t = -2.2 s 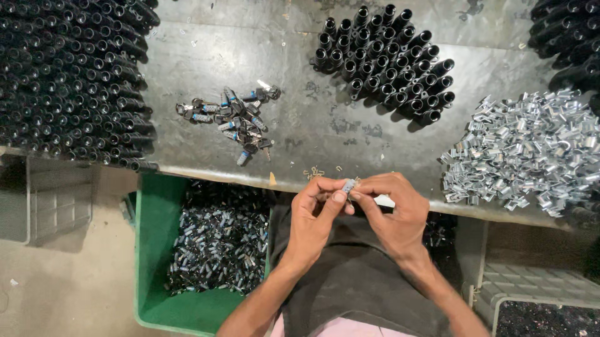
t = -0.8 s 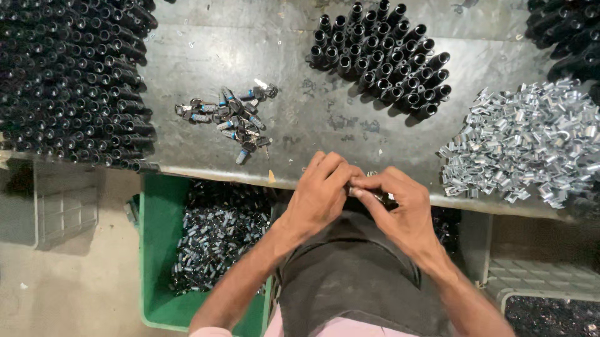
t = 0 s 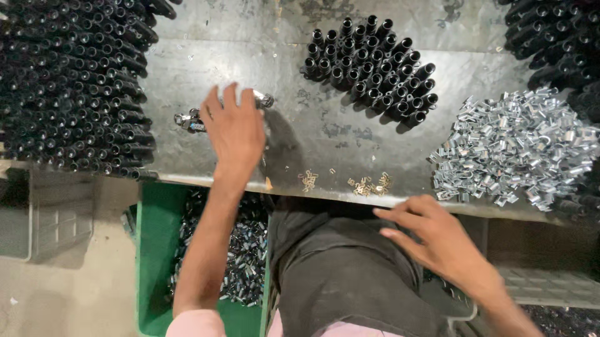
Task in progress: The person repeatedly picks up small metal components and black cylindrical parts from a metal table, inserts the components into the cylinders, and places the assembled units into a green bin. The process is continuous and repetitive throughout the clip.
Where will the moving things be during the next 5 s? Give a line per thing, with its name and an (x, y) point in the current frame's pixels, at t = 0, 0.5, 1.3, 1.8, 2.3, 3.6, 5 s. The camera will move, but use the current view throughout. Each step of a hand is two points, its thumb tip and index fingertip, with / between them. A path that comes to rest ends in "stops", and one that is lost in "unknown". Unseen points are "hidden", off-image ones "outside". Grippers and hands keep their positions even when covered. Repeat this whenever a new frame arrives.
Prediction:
grey lock core with key: (263, 99) (271, 151) (360, 181) (398, 176) (366, 177) hidden hidden
black cylindrical lock housing: hidden hidden hidden (354, 97) (343, 176) (346, 202) hidden
left hand: (259, 112)/(250, 94) (270, 139)/(278, 122) (352, 181)/(341, 172) (360, 109)/(353, 102) (353, 180)/(360, 163) (340, 214)/(346, 172) (231, 168)/(218, 160)
right hand: (388, 236)/(382, 212) (330, 206)/(333, 200) (366, 183)/(354, 175) (397, 175)/(390, 167) (375, 184)/(373, 172) (352, 202)/(352, 195) (393, 239)/(389, 220)

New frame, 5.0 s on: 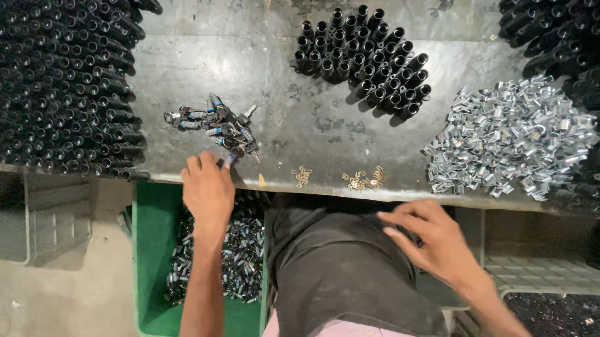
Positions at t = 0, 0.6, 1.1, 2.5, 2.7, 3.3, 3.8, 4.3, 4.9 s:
grey lock core with key: (231, 159) (248, 150) (246, 151) (330, 182) (337, 182) (403, 174) (392, 159) hidden hidden
black cylindrical lock housing: hidden hidden hidden hidden hidden (350, 152) (361, 134) hidden hidden
left hand: (227, 164)/(214, 156) (249, 160)/(241, 150) (253, 152)/(249, 150) (326, 192)/(332, 181) (333, 193)/(336, 180) (369, 146)/(364, 137) (368, 142)/(364, 124) (347, 180)/(360, 171) (348, 207)/(347, 195)
right hand: (392, 235)/(388, 216) (359, 192)/(351, 180) (336, 205)/(337, 174) (348, 185)/(351, 179) (350, 186)/(357, 179) (416, 181)/(402, 170) (399, 171)/(387, 153) (362, 186)/(369, 177) (447, 244)/(442, 221)

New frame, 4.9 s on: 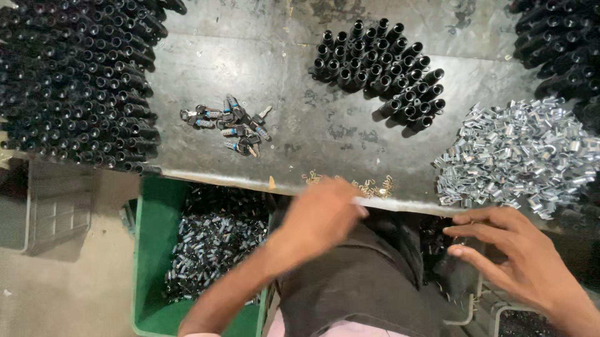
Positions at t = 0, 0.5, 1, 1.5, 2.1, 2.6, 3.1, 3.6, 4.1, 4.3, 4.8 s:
grey lock core with key: (261, 131) (260, 135) (344, 183) (366, 182) (397, 193) (409, 191) (408, 193) (444, 178) (391, 180) (374, 185) hidden
black cylindrical lock housing: hidden hidden hidden hidden hidden (390, 109) (390, 109) (391, 106) (376, 173) (367, 180) (373, 192)
left hand: (356, 213)/(355, 201) (260, 135)/(263, 128) (334, 184)/(343, 181) (358, 187)/(363, 179) (382, 196)/(387, 192) (398, 191)/(404, 189) (398, 196)/(402, 189) (395, 116)/(392, 91) (374, 184)/(385, 169) (364, 185)/(383, 171) (369, 188)/(384, 179)
right hand: (453, 253)/(449, 231) (331, 207)/(335, 184) (365, 187)/(362, 179) (378, 189)/(384, 182) (399, 197)/(407, 185) (422, 192)/(429, 189) (419, 199)/(430, 193) (449, 182)/(432, 175) (395, 189)/(395, 173) (386, 198)/(385, 187) (376, 193)/(391, 188)

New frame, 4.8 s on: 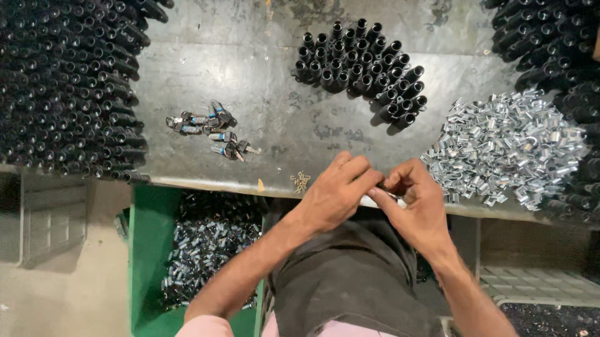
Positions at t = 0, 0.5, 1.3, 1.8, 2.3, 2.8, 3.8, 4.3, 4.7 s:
black cylindrical lock housing: (367, 192) (373, 205) hidden hidden hidden hidden hidden hidden hidden
bunch of black cylindrical housings: (363, 69) (363, 69) (363, 69) (371, 73) (359, 113) (357, 118) (358, 121) (356, 136) (352, 143)
left hand: (363, 188)/(377, 178) (366, 218)/(379, 165) (245, 40)/(257, 17) (301, 25)/(323, 6) (311, 106)/(322, 78) (311, 55)/(337, 31) (328, 44)/(359, 51) (313, 72)/(344, 69) (233, 118)/(217, 110)
right hand: (370, 193)/(385, 187) (380, 196)/(376, 192) (488, 173)/(460, 135) (454, 78)/(429, 58) (412, 121)/(399, 96) (461, 52)/(442, 34) (401, 58)/(367, 60) (410, 66)/(368, 70) (414, 114)/(404, 89)

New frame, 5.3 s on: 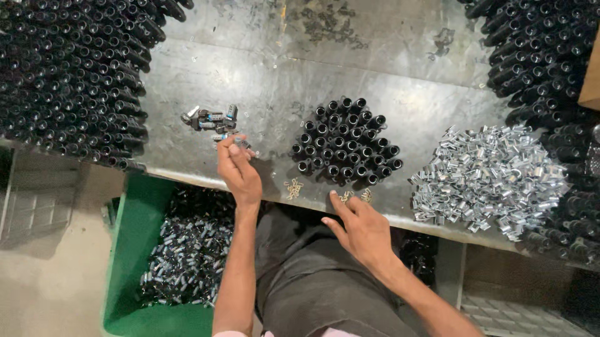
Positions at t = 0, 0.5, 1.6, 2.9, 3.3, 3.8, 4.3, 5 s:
grey lock core with key: (239, 144) (251, 146) (266, 160) (339, 216) (342, 221) (358, 217) (339, 212) hidden
black cylindrical lock housing: hidden hidden hidden (311, 164) (311, 164) (308, 181) (313, 206) (330, 219)
left hand: (233, 144)/(241, 136) (254, 147)/(253, 141) (268, 162)/(261, 153) (330, 220)/(335, 214) (337, 226)/(340, 221) (314, 183)/(307, 172) (328, 210)/(330, 187) (322, 223)/(339, 210)
right hand: (328, 221)/(332, 195) (336, 215)/(340, 209) (340, 202)/(340, 197) (351, 221)/(356, 217) (349, 226)/(352, 217) (359, 216)/(347, 213) (346, 222)/(344, 209) (339, 228)/(342, 220)

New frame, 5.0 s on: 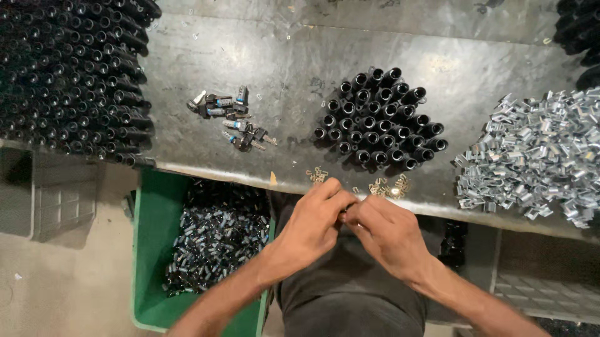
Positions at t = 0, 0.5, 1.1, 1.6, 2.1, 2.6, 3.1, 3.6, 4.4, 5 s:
grey lock core with key: (232, 139) (227, 147) (280, 175) (339, 194) (390, 198) (357, 198) (348, 214) hidden hidden hidden
black cylindrical lock housing: hidden hidden (335, 149) (335, 149) (336, 150) (333, 198) hidden hidden hidden hidden
grey lock core with key: hidden hidden (260, 108) (260, 108) (260, 108) (260, 108) (260, 108) (260, 108) (343, 203) (361, 205)
left hand: (336, 219)/(353, 204) (239, 148)/(219, 162) (276, 175)/(277, 167) (334, 214)/(333, 200) (343, 158)/(336, 151) (346, 205)/(350, 185) (339, 216)/(353, 202) (346, 237)/(353, 215) (334, 211)/(343, 203) (351, 217)/(354, 205)
right hand: (355, 224)/(357, 216) (376, 244)/(375, 222) (349, 209)/(352, 203) (351, 206)/(359, 200) (393, 201)/(382, 196) (370, 212)/(366, 201) (352, 225)/(362, 219) (428, 271)/(424, 246) (366, 210)/(366, 201) (372, 218)/(380, 210)

